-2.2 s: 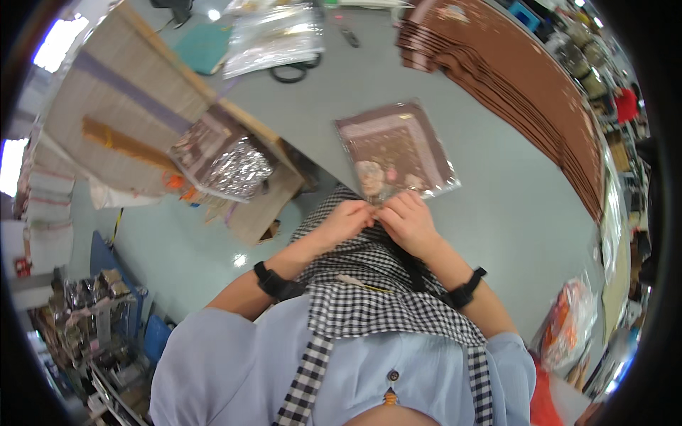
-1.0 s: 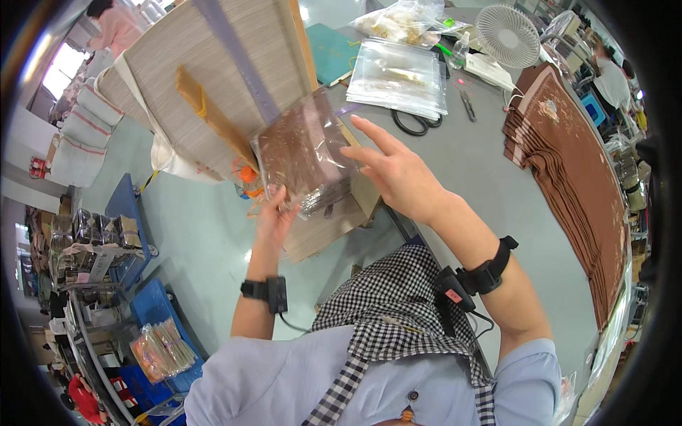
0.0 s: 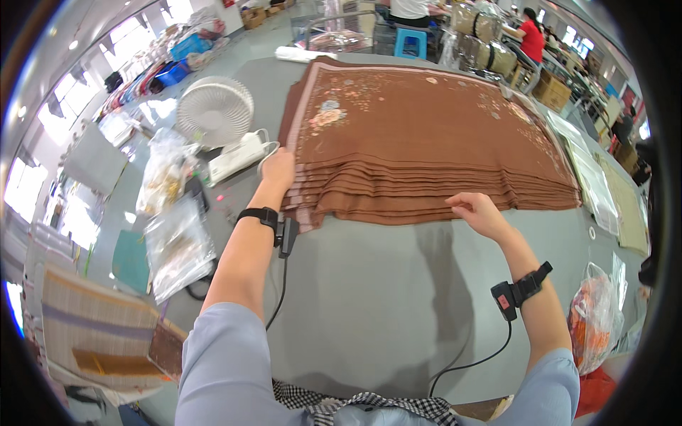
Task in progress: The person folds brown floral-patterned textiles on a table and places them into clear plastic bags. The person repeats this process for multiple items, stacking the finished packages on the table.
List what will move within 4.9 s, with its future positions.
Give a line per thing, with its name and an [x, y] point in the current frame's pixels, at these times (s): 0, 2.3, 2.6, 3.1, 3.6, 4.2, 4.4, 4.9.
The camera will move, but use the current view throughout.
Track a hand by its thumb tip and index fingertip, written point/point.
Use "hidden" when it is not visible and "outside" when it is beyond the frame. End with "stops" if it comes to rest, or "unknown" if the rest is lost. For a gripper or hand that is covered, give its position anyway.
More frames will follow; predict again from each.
brown floral scarf: [421, 117] [388, 90] [380, 278] [386, 315] [388, 311] [387, 289] [384, 285] [367, 294]

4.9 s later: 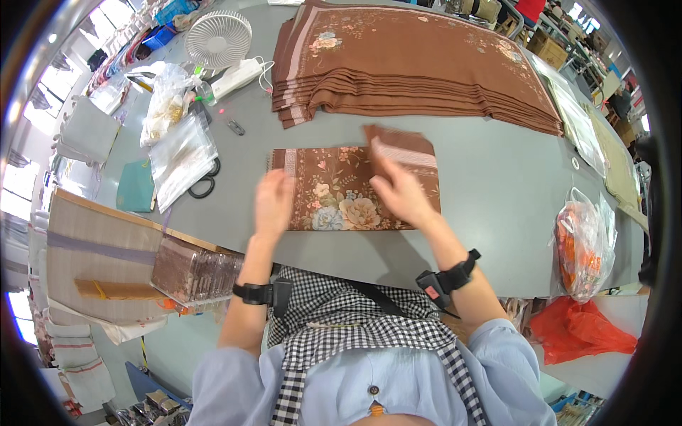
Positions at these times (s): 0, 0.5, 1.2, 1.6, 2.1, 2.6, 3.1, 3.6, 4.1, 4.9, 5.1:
brown floral scarf: [357, 186] [341, 196] [387, 209] [392, 216] [349, 231] [385, 204] [420, 195] [414, 193] [402, 230] [368, 259] [385, 254]
clear plastic bag: hidden hidden hidden hidden [183, 157] [183, 157] [181, 160] [199, 150] [340, 182] [332, 177] [333, 174]
left hand: [292, 177]/[285, 172] [275, 201]/[279, 184] [382, 220]/[371, 182] [344, 238]/[359, 228] [217, 172]/[221, 165] [336, 235]/[352, 222] [191, 172]/[193, 165] [203, 160]/[203, 147] [358, 233]/[353, 228] [323, 218]/[319, 215] [319, 226]/[319, 214]
right hand: [373, 181]/[377, 143] [338, 229]/[337, 195] [427, 204]/[428, 191] [364, 217]/[363, 188] [325, 253]/[321, 205] [355, 216]/[353, 177] [399, 184]/[392, 168] [391, 181]/[385, 164] [374, 220]/[367, 199] [337, 253]/[322, 235] [354, 234]/[342, 222]

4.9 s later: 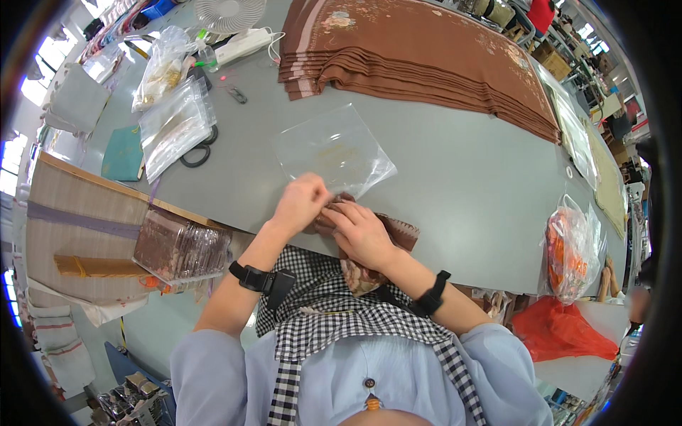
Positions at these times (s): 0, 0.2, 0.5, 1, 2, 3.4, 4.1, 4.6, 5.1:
brown floral scarf: [369, 242] [385, 238] [374, 225] [335, 190] [311, 184] [300, 181] [309, 189] [290, 222] [154, 239]
clear plastic bag: [336, 154] [337, 152] [339, 160] [301, 154] [311, 184] [300, 181] [308, 190] [289, 222] [154, 239]
left hand: [323, 197]/[320, 193] [319, 204]/[320, 192] [323, 214]/[334, 184] [328, 214]/[342, 187] [370, 293]/[373, 264] [336, 217]/[332, 187] [298, 249]/[300, 263] [273, 258]/[281, 248] [161, 273]/[158, 266]
right hand: [336, 234]/[324, 214] [355, 215]/[344, 202] [339, 214]/[335, 189] [314, 192]/[308, 159] [339, 216]/[317, 201] [368, 232]/[362, 212] [329, 254]/[327, 252] [329, 207]/[325, 186] [290, 229]/[267, 200]

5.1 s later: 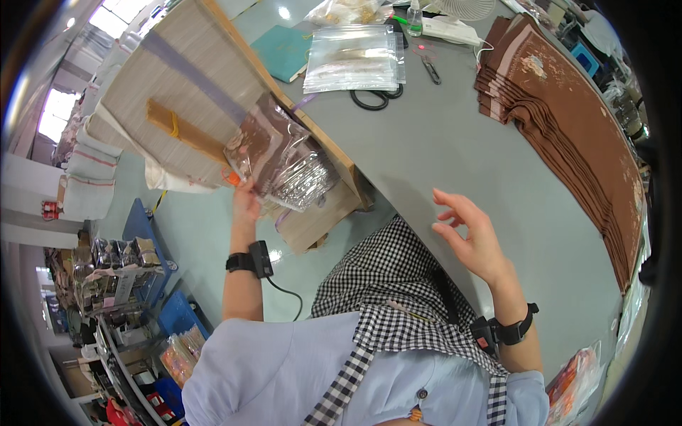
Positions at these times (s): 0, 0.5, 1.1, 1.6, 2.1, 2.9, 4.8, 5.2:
brown floral scarf: [266, 144] [280, 156] stops
clear plastic bag: [266, 144] [280, 156] stops
brown floral scarf: [584, 122] [584, 122] [590, 127] [594, 130] [596, 134] [613, 164] [644, 159] [506, 251]
left hand: [252, 178]/[253, 169] [377, 91]/[380, 72] [497, 57]/[495, 62] [502, 50]/[498, 50] [528, 41]/[521, 39] outside unknown
right hand: [438, 227]/[435, 188] [522, 255]/[525, 236] [533, 263]/[536, 249] [525, 259]/[528, 246] [527, 254]/[527, 246] [590, 211]/[613, 196] unknown

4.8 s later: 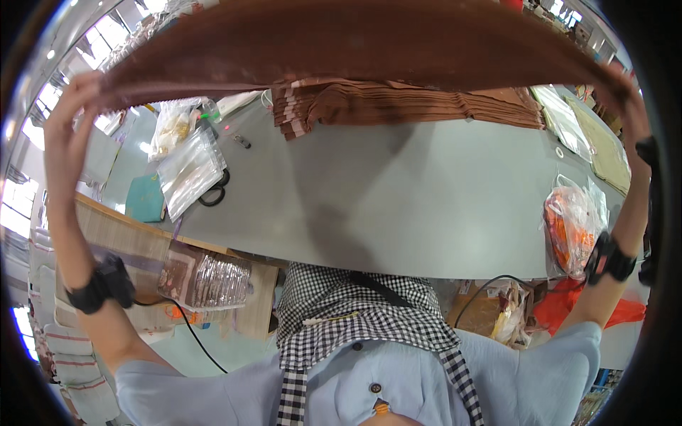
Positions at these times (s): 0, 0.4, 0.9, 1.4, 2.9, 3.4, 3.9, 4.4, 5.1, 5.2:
brown floral scarf: [357, 45] [374, 210] [371, 202] [367, 210] [344, 214] [366, 199] [376, 213] [371, 230] [407, 209] [405, 208]
left hand: [90, 107]/[98, 86] [224, 278]/[226, 272] [270, 197]/[265, 186] [244, 253]/[245, 245] [286, 247]/[275, 242] [392, 206]/[381, 172] [375, 240]/[365, 200] [336, 235]/[345, 226] [195, 183]/[195, 180] [182, 180]/[182, 178]

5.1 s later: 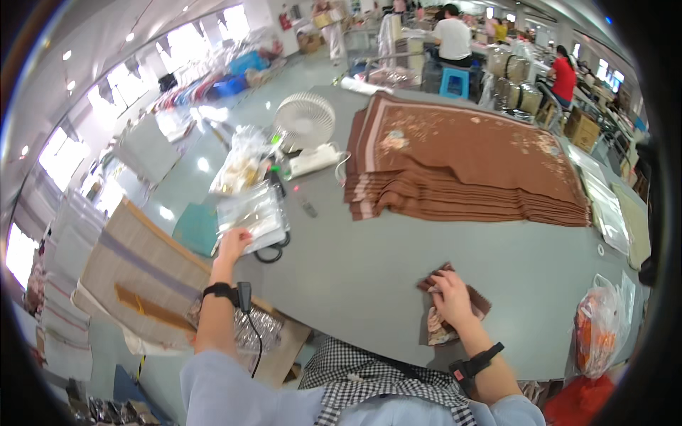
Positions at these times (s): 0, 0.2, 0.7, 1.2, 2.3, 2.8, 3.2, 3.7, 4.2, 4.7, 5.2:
brown floral scarf: [452, 306] [450, 304] [434, 317] [430, 318] [442, 318] [410, 317] [406, 303] [390, 306] [388, 287] [382, 288] [378, 292]
clear plastic bag: [252, 217] [250, 218] [388, 270] [395, 278] [394, 266] [392, 276] [387, 277] [381, 283] [386, 287] [380, 287] [378, 293]
left hand: [253, 231]/[254, 228] [241, 224]/[241, 222] [397, 311]/[397, 305] [351, 305]/[349, 302] [382, 307]/[386, 290] [398, 323]/[413, 300] [400, 321]/[411, 298] [411, 364]/[415, 342] [402, 355]/[409, 336] [401, 298]/[400, 270] [403, 319]/[400, 289]
right hand: [442, 288]/[440, 273] [434, 291]/[433, 277] [419, 304]/[417, 288] [410, 306]/[407, 293] [413, 307]/[410, 294] [386, 308]/[388, 282] [408, 336]/[395, 313] [414, 337]/[400, 329] [397, 333]/[386, 309] [364, 352]/[361, 320] [408, 346]/[405, 332]

